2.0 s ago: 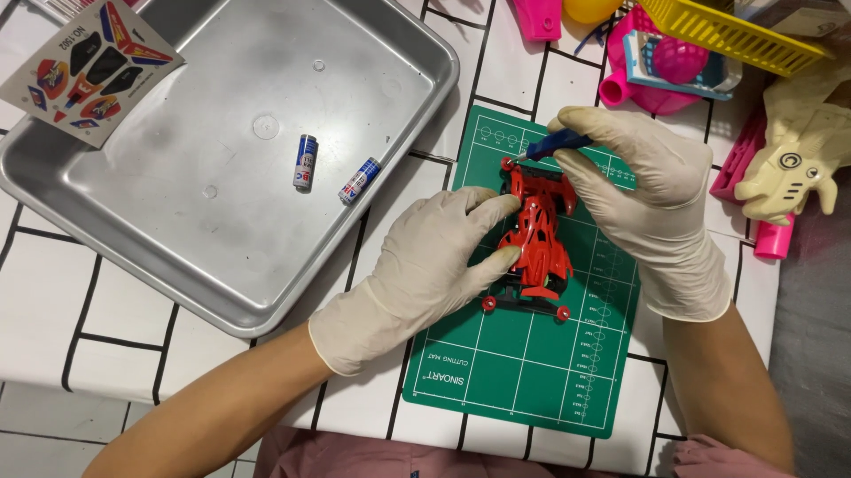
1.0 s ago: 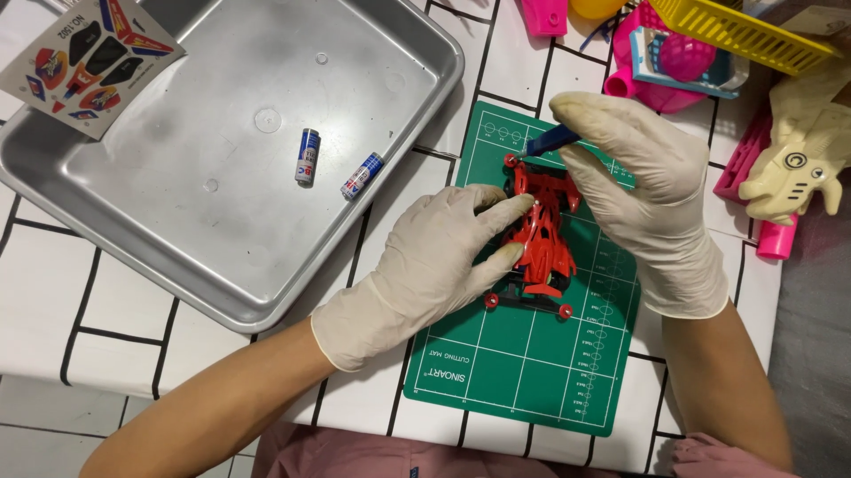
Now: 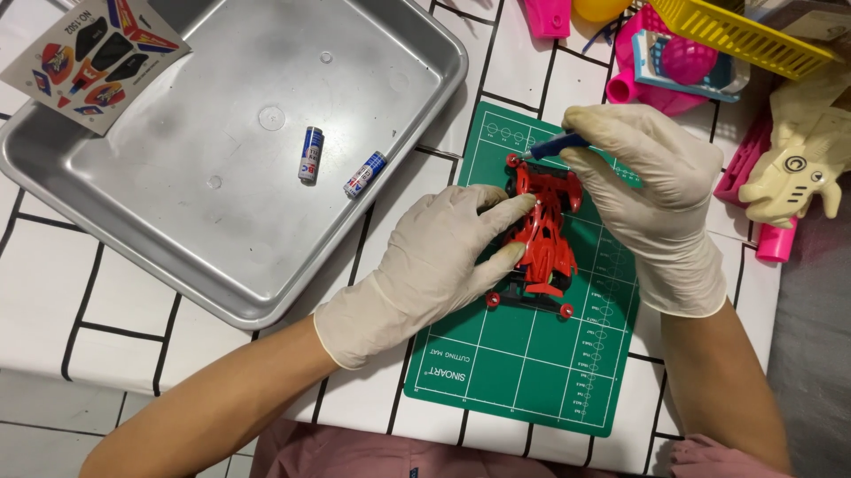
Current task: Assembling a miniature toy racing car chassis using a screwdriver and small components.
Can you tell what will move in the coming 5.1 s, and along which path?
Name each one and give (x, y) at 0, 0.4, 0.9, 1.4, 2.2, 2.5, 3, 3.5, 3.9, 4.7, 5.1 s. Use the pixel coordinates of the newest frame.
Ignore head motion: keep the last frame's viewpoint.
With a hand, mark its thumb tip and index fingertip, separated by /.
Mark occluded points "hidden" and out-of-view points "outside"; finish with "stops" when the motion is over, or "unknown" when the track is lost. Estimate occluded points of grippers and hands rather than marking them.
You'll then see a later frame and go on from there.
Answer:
blue-handled screwdriver: (555, 145) (557, 145) (556, 145) (559, 145) (576, 144) (603, 138) (591, 224) (512, 179) (356, 57) (357, 86) (357, 86)
left hand: (525, 249)/(530, 198) (525, 250)/(530, 198) (525, 249)/(530, 198) (524, 250)/(530, 197) (523, 249)/(528, 196) (526, 242)/(523, 191) (561, 251)/(564, 199) (482, 146)/(470, 109) (333, 56)/(337, 40) (372, 157)/(408, 121) (556, 258)/(507, 219)
right hand: (559, 141)/(575, 118) (565, 152)/(576, 111) (558, 145)/(579, 119) (558, 141)/(581, 111) (601, 139)/(599, 102) (633, 132)/(639, 107) (610, 245)/(620, 214) (660, 248)/(656, 221) (754, 222)/(770, 197) outside outside

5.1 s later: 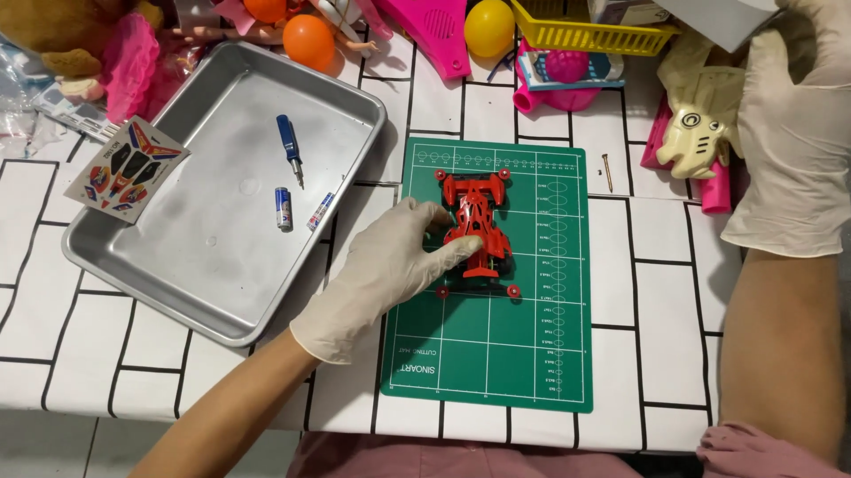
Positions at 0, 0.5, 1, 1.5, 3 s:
red toy racing car: (475, 230) (478, 229) (473, 225) (343, 158) (467, 188)
plain gray cardboard box base: (725, 19) (703, 29) (665, 44) (566, 155) (460, 272)
left hand: (476, 241)/(446, 223) (495, 240)/(447, 246) (484, 236)/(449, 226) (344, 170)/(319, 157) (488, 200)/(444, 194)
right hand: (776, 28)/(767, 3) (733, 36)/(725, 30) (650, 100)/(660, 76) (527, 266)/(504, 270) (501, 224)/(494, 196)

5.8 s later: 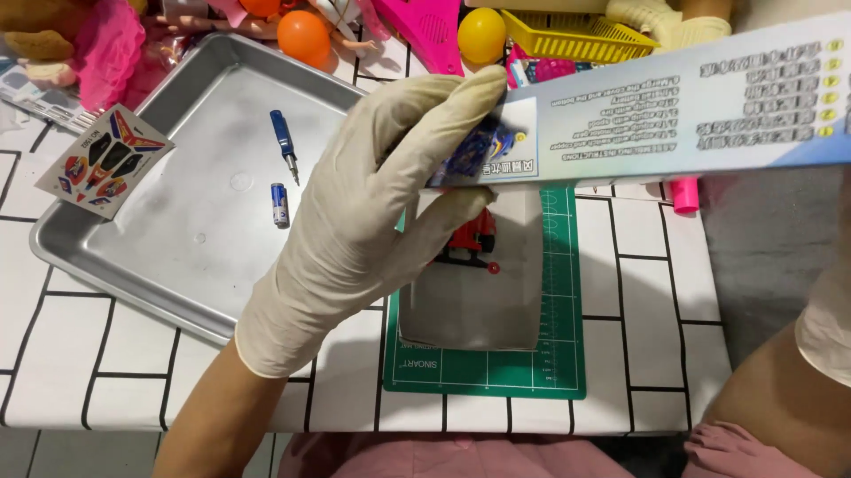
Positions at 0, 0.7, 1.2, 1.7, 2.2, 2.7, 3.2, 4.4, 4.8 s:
box lid printed with a blue racing car: (652, 117) (511, 201) (490, 222) (488, 216) (487, 220) (485, 233) (486, 230) (502, 231) (501, 234)
left hand: (477, 170)/(477, 79) (437, 234)/(430, 186) (434, 238)/(421, 197) (427, 233)/(420, 197) (432, 254)/(425, 202) (429, 281)/(415, 196) (423, 283)/(412, 195) (483, 137)/(429, 152) (481, 141)/(429, 155)
right hand: (817, 100)/outside (585, 247)/(598, 150) (558, 248)/(559, 176) (555, 234)/(556, 164) (551, 244)/(551, 170) (558, 258)/(556, 173) (555, 257)/(558, 167) (558, 236)/(562, 165) (558, 235)/(563, 164)

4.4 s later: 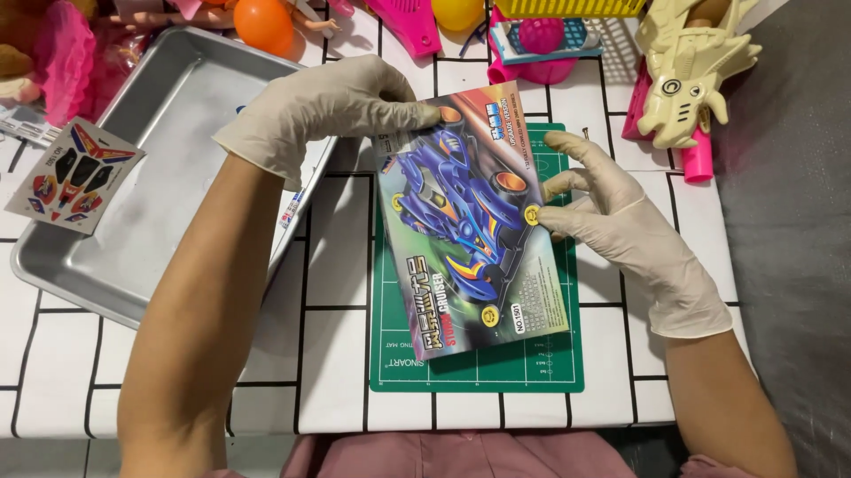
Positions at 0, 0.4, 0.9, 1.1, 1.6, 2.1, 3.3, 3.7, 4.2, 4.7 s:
box lid printed with a blue racing car: (471, 220) (472, 223) (470, 226) (469, 229) (461, 239) (461, 244) (454, 250) (465, 246) (473, 173) (481, 191)
left hand: (446, 116)/(394, 138) (447, 120)/(396, 140) (531, 115)/(487, 126) (532, 118)/(493, 125) (525, 133)/(477, 128) (513, 142)/(495, 142) (391, 268)/(345, 203) (403, 272)/(388, 216) (419, 200)/(396, 140) (440, 224)/(412, 153)
right hand: (540, 220)/(545, 139) (540, 218)/(546, 137) (537, 216)/(552, 128) (536, 220)/(548, 131) (530, 225)/(534, 141) (523, 228)/(515, 159) (498, 236)/(510, 169) (508, 231)/(509, 174) (517, 203)/(538, 115) (524, 164)/(530, 120)

